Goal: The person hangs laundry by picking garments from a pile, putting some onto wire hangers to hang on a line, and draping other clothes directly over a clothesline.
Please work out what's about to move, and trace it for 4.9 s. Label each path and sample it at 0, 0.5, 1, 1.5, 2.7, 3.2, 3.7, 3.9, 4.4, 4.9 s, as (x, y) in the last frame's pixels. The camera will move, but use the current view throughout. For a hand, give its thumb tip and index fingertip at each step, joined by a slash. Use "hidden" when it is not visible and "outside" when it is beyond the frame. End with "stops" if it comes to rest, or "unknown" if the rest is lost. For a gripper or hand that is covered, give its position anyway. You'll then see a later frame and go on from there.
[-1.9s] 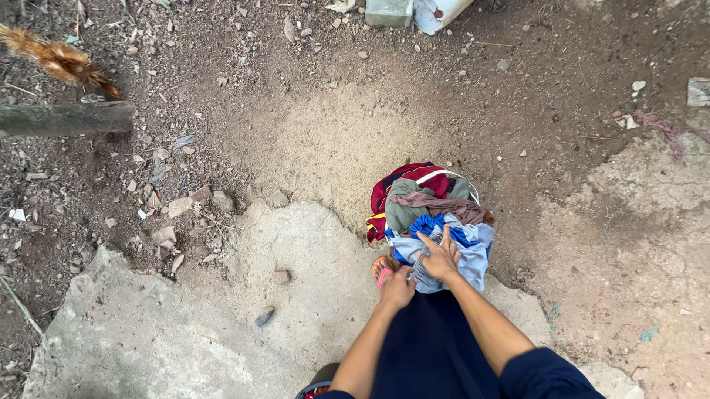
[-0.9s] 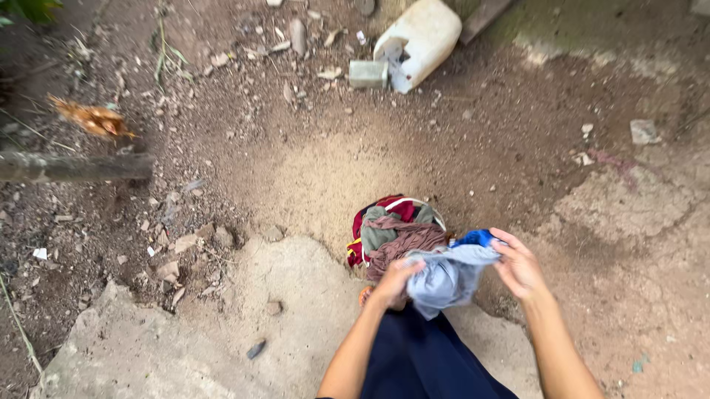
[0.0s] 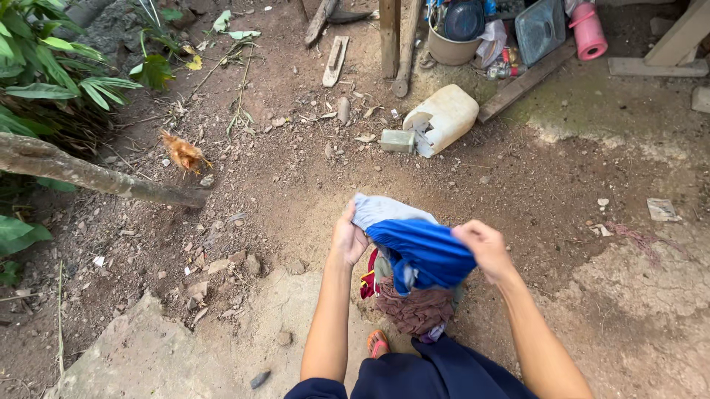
blue and gray shorts: (413, 244) (413, 251) (438, 279) (432, 281) (423, 240) (412, 248) (429, 260) (405, 231) (291, 157) hidden
left hand: (351, 202)/(372, 200) (418, 224)/(428, 214) (455, 286)/(463, 269) (425, 294)/(428, 278) (324, 230)/(337, 227) (428, 207)/(418, 205) (400, 230)/(391, 207) (376, 201)/(373, 191) (295, 150)/(294, 148) unknown
right hand: (465, 223)/(460, 227) (426, 267)/(415, 252) (423, 260)/(408, 253) (428, 258)/(412, 255) (505, 180)/(517, 179) (444, 187)/(439, 170) (424, 196)/(416, 190) (385, 195)/(377, 189) (223, 50)/(232, 39) outside

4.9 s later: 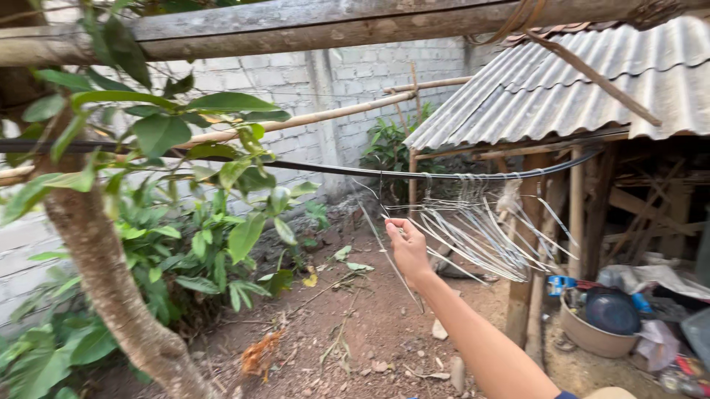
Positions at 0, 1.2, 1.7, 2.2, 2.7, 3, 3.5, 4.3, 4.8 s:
thin wire hanger: (386, 238) outside outside outside hidden hidden hidden hidden hidden
right hand: (389, 227)/(386, 227) outside outside outside unknown

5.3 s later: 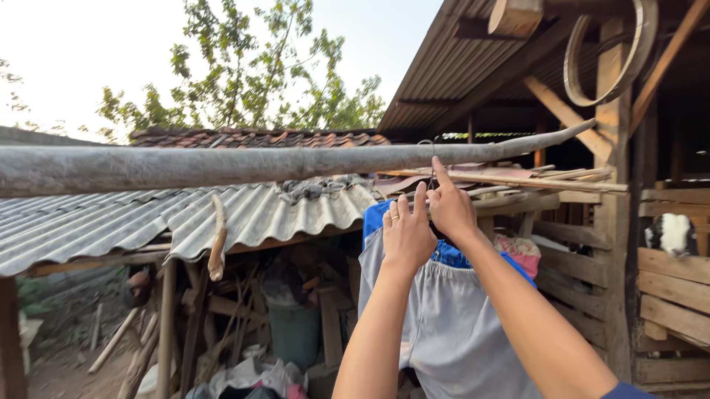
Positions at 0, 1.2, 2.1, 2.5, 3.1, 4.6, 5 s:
left hand: (425, 223)/(420, 183) outside unknown
right hand: (432, 194)/(436, 160) outside unknown

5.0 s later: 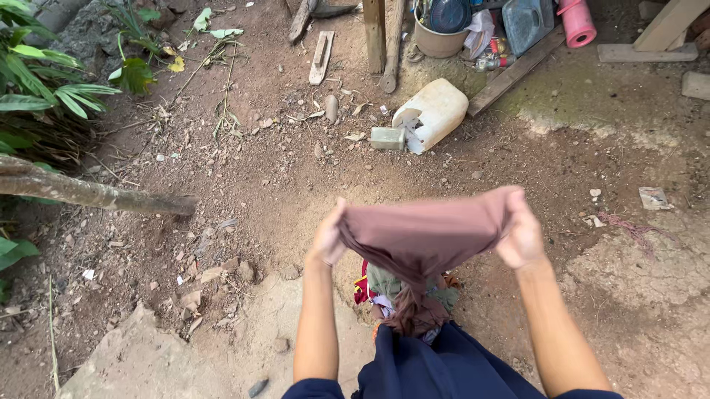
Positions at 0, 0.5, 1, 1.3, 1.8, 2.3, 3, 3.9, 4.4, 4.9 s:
mauve garment: (422, 238) (415, 207) (417, 178) (444, 200) (446, 130) (447, 128) (426, 179) (419, 182) (429, 164) (425, 205)
left hand: (349, 199)/(372, 209) (356, 161)/(361, 127) (327, 115)/(310, 71) (351, 184)/(345, 152) (327, 103)/(276, 56) (269, 69)/(256, 52) (236, 121)/(242, 119) (228, 129)/(247, 138) (229, 146)/(208, 127) (338, 129)/(333, 110)
right hand: (513, 191)/(487, 192) (504, 174)/(506, 155) (544, 123)/(529, 125) (580, 99)/(612, 54) (680, 29)/(640, 35) outside/(689, 21) (617, 68)/(616, 73) (664, 59)/(652, 64) outside (519, 119)/(528, 93)

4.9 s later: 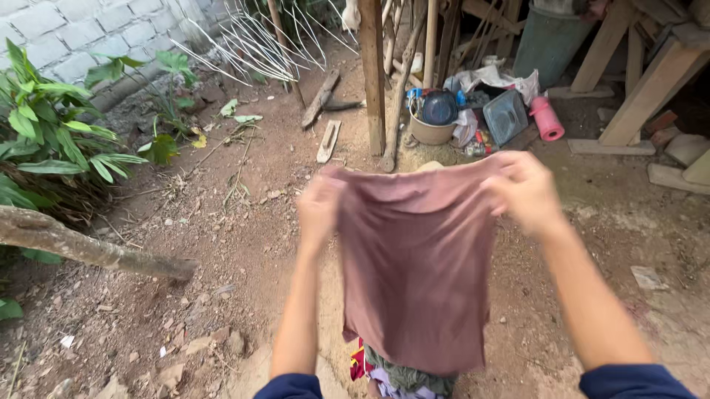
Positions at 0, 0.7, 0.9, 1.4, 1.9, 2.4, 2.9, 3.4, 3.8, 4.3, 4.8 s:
mauve garment: (416, 260) (412, 263) (391, 251) (407, 212) (424, 185) (447, 204) (442, 220) (353, 226) (333, 227) (337, 217) (328, 223)
white wire hanger: (211, 62) (211, 62) (211, 62) (211, 62) (211, 62) (211, 62) (211, 62) (211, 62) (190, 47) (178, 47) (181, 50)
left hand: (339, 187)/(335, 172) (401, 187)/(406, 172) (362, 168)/(368, 160) (314, 155)/(318, 144) (343, 119)/(345, 103) (341, 220)/(349, 213) (317, 229)/(325, 224) (225, 92)/(231, 93) (232, 50)/(224, 51) (216, 48)/(218, 51) (199, 43)/(202, 49)
right hand: (490, 183)/(495, 163) (424, 243)/(428, 224) (426, 256)/(432, 245) (515, 121)/(513, 118) (547, 92)/(547, 95) (450, 183)/(450, 185) (434, 178)/(434, 180) (357, 194)/(357, 196) (333, 200)/(333, 201) (324, 208)/(325, 210) (321, 207)/(322, 209)

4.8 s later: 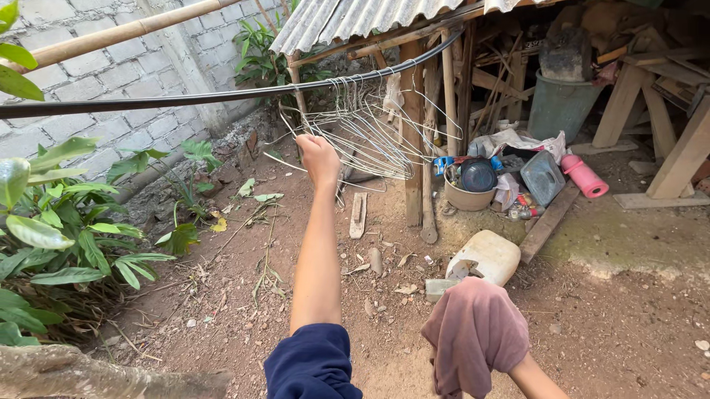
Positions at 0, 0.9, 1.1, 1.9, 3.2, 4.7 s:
mauve garment: (475, 332) (482, 332) (481, 334) (478, 333) outside (586, 388)
white wire hanger: (302, 146) (310, 132) (317, 129) (291, 110) (560, 320) (541, 318)
left hand: (314, 136)/(314, 141) (318, 118)/(315, 123) (318, 118)/(320, 124) (301, 114)/(308, 117) (526, 376)/(525, 383) (503, 370)/(525, 386)
right hand: (460, 312)/(461, 313) (458, 322)/(459, 323) (457, 320)/(458, 322) (459, 318)/(459, 320) (542, 381)/(542, 375) (555, 339)/(551, 346)

